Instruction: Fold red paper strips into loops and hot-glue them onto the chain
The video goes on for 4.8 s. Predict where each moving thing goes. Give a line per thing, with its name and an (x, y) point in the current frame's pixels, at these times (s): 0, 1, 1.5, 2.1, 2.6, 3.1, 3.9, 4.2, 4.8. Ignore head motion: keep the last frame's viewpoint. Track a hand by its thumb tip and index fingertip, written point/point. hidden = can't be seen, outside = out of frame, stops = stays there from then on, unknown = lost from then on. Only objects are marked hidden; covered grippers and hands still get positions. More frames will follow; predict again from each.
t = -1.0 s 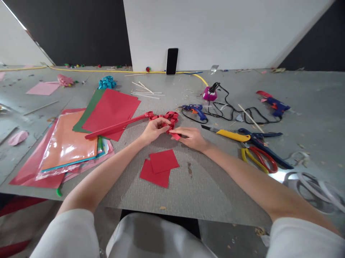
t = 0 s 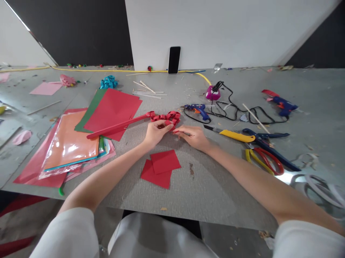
blue hot glue gun: (199, 109) (199, 109) (199, 109) (199, 109) (199, 109) (197, 108) (207, 98) (204, 101) (202, 103)
short red paper strip: (174, 131) (177, 126) (177, 125) (172, 123) (172, 123) stops
right hand: (177, 134)/(172, 134) (179, 126)/(179, 132) (178, 125)/(178, 130) (183, 121)/(190, 102) (193, 116)/(207, 109) (201, 113)/(202, 114) (196, 110)/(203, 108) (191, 112)/(201, 109) (191, 111)/(201, 113)

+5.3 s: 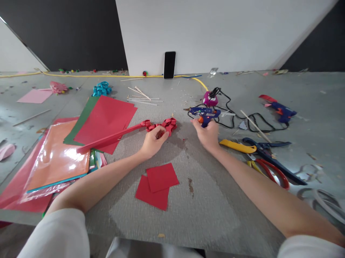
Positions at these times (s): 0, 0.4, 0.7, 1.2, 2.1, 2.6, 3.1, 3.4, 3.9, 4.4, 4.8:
blue hot glue gun: (206, 113) (204, 113) (198, 117) (196, 118) (190, 120) (190, 121) (191, 121) (191, 121) (192, 120) (192, 119) (196, 112)
left hand: (169, 133)/(165, 136) (169, 133)/(166, 136) (169, 132)/(168, 135) (167, 131)/(168, 133) (166, 131)/(167, 129) stops
right hand: (194, 120)/(196, 124) (193, 120)/(198, 122) (186, 125)/(196, 126) (187, 127)/(194, 128) (184, 129)/(192, 130) (184, 129)/(192, 130) (185, 128)/(191, 130) (186, 129)/(191, 130) (188, 128)/(193, 129) (188, 127)/(193, 129) (195, 118)/(205, 117)

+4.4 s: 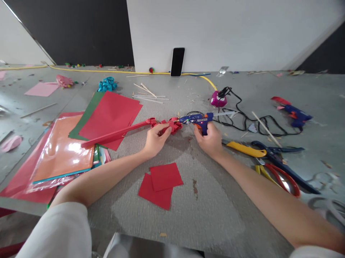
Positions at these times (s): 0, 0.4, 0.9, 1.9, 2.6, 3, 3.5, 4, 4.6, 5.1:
blue hot glue gun: (200, 119) (204, 112) (201, 114) stops
short red paper strip: (173, 127) (174, 127) (177, 130) (180, 135) (180, 136) (182, 139) (183, 140) (182, 141) (182, 141) (183, 143)
left hand: (171, 128)/(172, 127) (173, 128)/(172, 129) (177, 132)/(176, 132) (182, 131)/(176, 134) (176, 134)/(181, 132) (178, 139)/(184, 134) (178, 141)/(186, 136) (178, 142)/(185, 137) (179, 144)/(185, 138) (180, 145)/(182, 144)
right hand: (194, 126)/(200, 129) (202, 118)/(213, 117) (178, 133)/(177, 134) (183, 134)/(181, 135) (183, 136)/(187, 144) (184, 139)/(190, 146) (183, 139)/(191, 146) (183, 140)/(191, 147) (183, 140)/(189, 147) (184, 138)/(188, 147)

